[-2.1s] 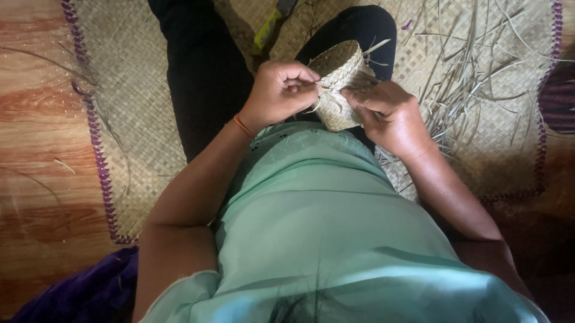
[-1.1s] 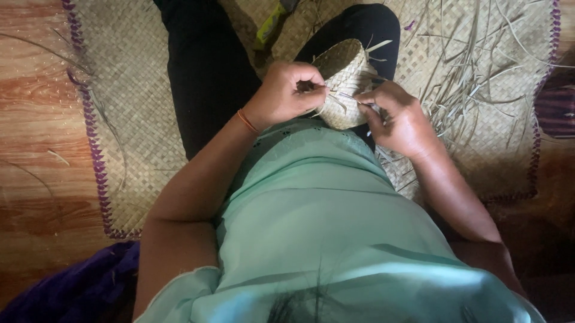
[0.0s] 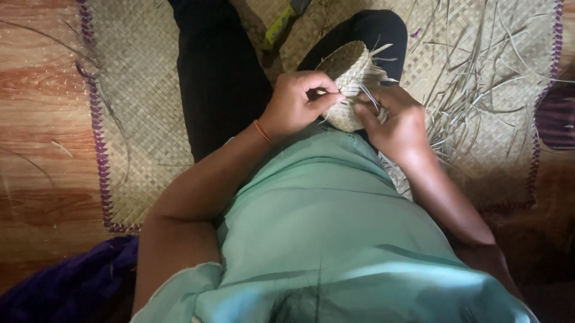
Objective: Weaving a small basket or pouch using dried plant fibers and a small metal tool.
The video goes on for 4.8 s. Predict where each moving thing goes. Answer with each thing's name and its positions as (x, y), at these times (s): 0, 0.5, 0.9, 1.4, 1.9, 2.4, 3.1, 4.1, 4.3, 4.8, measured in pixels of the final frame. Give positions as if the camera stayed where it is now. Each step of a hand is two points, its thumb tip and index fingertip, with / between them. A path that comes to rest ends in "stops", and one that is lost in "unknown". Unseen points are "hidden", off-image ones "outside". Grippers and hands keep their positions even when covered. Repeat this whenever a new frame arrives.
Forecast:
small woven basket: (349, 83) (347, 82) (348, 82) (352, 83) (354, 84) (355, 88) (357, 89) (357, 92) (356, 93) (354, 96)
small metal weaving tool: (373, 100) (381, 95) (394, 94) (407, 84) (390, 101) (389, 93) (373, 103) (363, 101) (364, 102) (359, 99)
left hand: (338, 98)/(336, 95) (326, 100)/(329, 90) (324, 97)/(329, 90) (327, 96)/(329, 75) (342, 93)/(361, 57) (343, 88)/(357, 72) (345, 86)/(348, 76) (347, 92)/(351, 64) (345, 94)/(353, 67) (348, 102)/(353, 63)
right hand: (356, 105)/(363, 98) (364, 103)/(366, 104) (382, 105)/(384, 107) (394, 93)/(397, 96) (364, 109)/(370, 105) (358, 105)/(359, 106) (379, 114)/(374, 110) (379, 116)/(365, 101) (380, 108)/(363, 100) (376, 100)/(364, 103)

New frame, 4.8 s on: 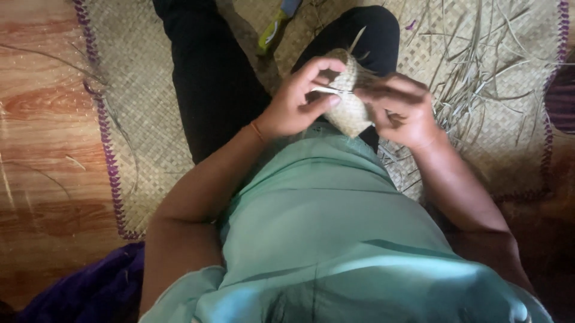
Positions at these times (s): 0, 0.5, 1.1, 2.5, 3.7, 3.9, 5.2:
small woven basket: (349, 92) (351, 86) (358, 88) stops
small metal weaving tool: (354, 94) (361, 94) (365, 101) (365, 98) (359, 101) (359, 101) (356, 110)
left hand: (342, 98)/(344, 60) (344, 106)/(349, 87) (338, 103)/(347, 95) (345, 102)/(355, 88) (340, 101)/(345, 100) (339, 101)/(344, 99) (342, 110)/(344, 109)
right hand: (371, 94)/(359, 99) (374, 91)/(360, 95) (376, 100)/(368, 102) (381, 99)/(366, 96) (376, 101)/(365, 100) (376, 100)/(363, 100) (375, 115)/(359, 110)

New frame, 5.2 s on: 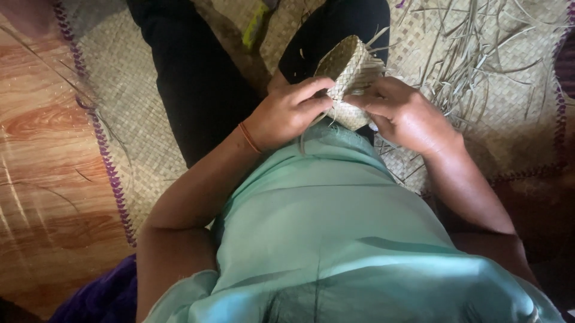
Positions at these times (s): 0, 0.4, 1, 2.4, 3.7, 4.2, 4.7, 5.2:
small woven basket: (349, 79) (348, 80) (349, 79) (345, 78) (344, 81) (348, 79) (334, 49) (336, 46)
small metal weaving tool: (347, 101) (345, 103) (345, 105) (365, 100) (357, 106) (368, 98) (343, 106) (344, 107)
left hand: (330, 104)/(332, 103) (329, 104)/(335, 103) (335, 110)/(334, 111) (332, 102)/(332, 75) (328, 108)/(320, 97) (328, 103)/(323, 64) (332, 86)/(324, 80) (333, 89)/(324, 82)
right hand: (367, 105)/(350, 102) (369, 106)/(347, 105) (375, 108)/(344, 108) (370, 104)/(356, 89) (363, 114)/(348, 95) (374, 106)/(370, 99) (345, 114)/(342, 104) (348, 114)/(343, 107)

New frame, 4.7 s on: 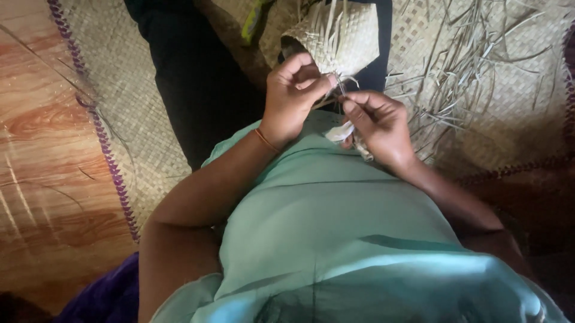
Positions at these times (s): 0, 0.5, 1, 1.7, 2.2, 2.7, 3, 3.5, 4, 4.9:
small woven basket: (334, 40) (336, 37) (332, 36) (322, 35) (321, 31) (322, 23) (316, 20) (294, 24) (328, 59) (334, 61)
small metal weaving tool: (344, 100) (346, 101) (345, 99) (341, 96) (333, 88) (330, 83) (330, 80) (361, 76) (349, 78) (351, 90)
left hand: (332, 80)/(324, 74) (333, 83)/(324, 76) (334, 82)/(323, 70) (328, 80)/(321, 79) (325, 76)/(313, 60) (320, 70)/(316, 73) (324, 60)/(311, 72) (283, 53)/(280, 27) (319, 79)/(315, 57) (322, 91)/(307, 40)
right hand: (347, 108)/(343, 99) (350, 109)/(344, 101) (349, 107)/(343, 99) (345, 99)/(337, 97) (335, 93)/(329, 90) (331, 87)/(328, 82) (332, 84)/(327, 86) (358, 93)/(357, 87) (332, 80)/(335, 75) (335, 95)/(336, 82)

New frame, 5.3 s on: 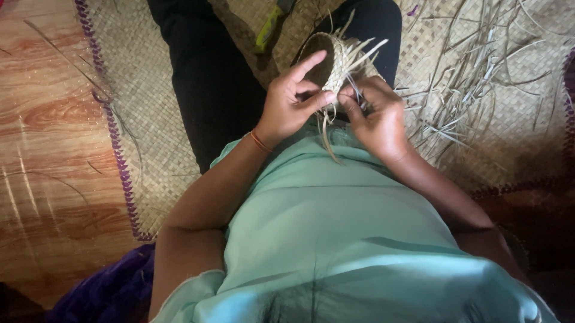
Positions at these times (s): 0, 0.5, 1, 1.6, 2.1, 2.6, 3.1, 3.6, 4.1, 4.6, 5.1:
small woven basket: (339, 70) (337, 70) (337, 71) (352, 81) (357, 80) (355, 75) (358, 83) (357, 85) (350, 82) (348, 83) (350, 86)
small metal weaving tool: (357, 92) (357, 82) (366, 71) (377, 74) (385, 70) (365, 93) (371, 80) (377, 81) (359, 96) stops
left hand: (332, 100)/(322, 52) (328, 97)/(323, 50) (329, 94)/(323, 48) (341, 108)/(336, 44) (343, 85)/(341, 49) (338, 90)/(341, 48) (341, 91)/(344, 57) (339, 89)/(351, 63) (334, 82)/(349, 49) (334, 83)/(348, 49) (335, 83)/(344, 43)
right hand: (344, 100)/(345, 96) (352, 95)/(351, 91) (362, 87)/(360, 84) (377, 96)/(377, 87) (381, 86)/(381, 85) (342, 111)/(357, 102) (361, 104)/(360, 102) (383, 91)/(375, 80) (379, 111)/(362, 96) (387, 109)/(363, 98) (379, 109)/(357, 101)

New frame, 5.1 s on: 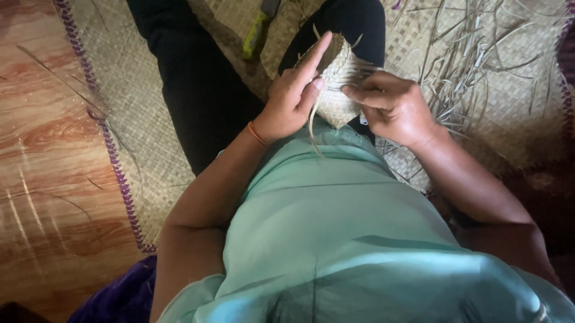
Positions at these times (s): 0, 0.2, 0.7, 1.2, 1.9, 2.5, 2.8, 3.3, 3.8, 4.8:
left hand: (323, 78)/(325, 37) (326, 79)/(326, 37) (320, 82)/(316, 35) (323, 85)/(322, 37) (320, 82)/(312, 35) (314, 94)/(320, 82) (329, 103)/(328, 94) (307, 101)/(307, 78) (324, 101)/(327, 92) (310, 96)/(316, 88)
right hand: (370, 101)/(347, 94) (373, 96)/(351, 91) (357, 102)/(342, 96) (363, 98)/(343, 95) (355, 91)/(338, 92) (350, 91)/(341, 96) (352, 90)/(338, 97) (355, 90)/(343, 95) stops

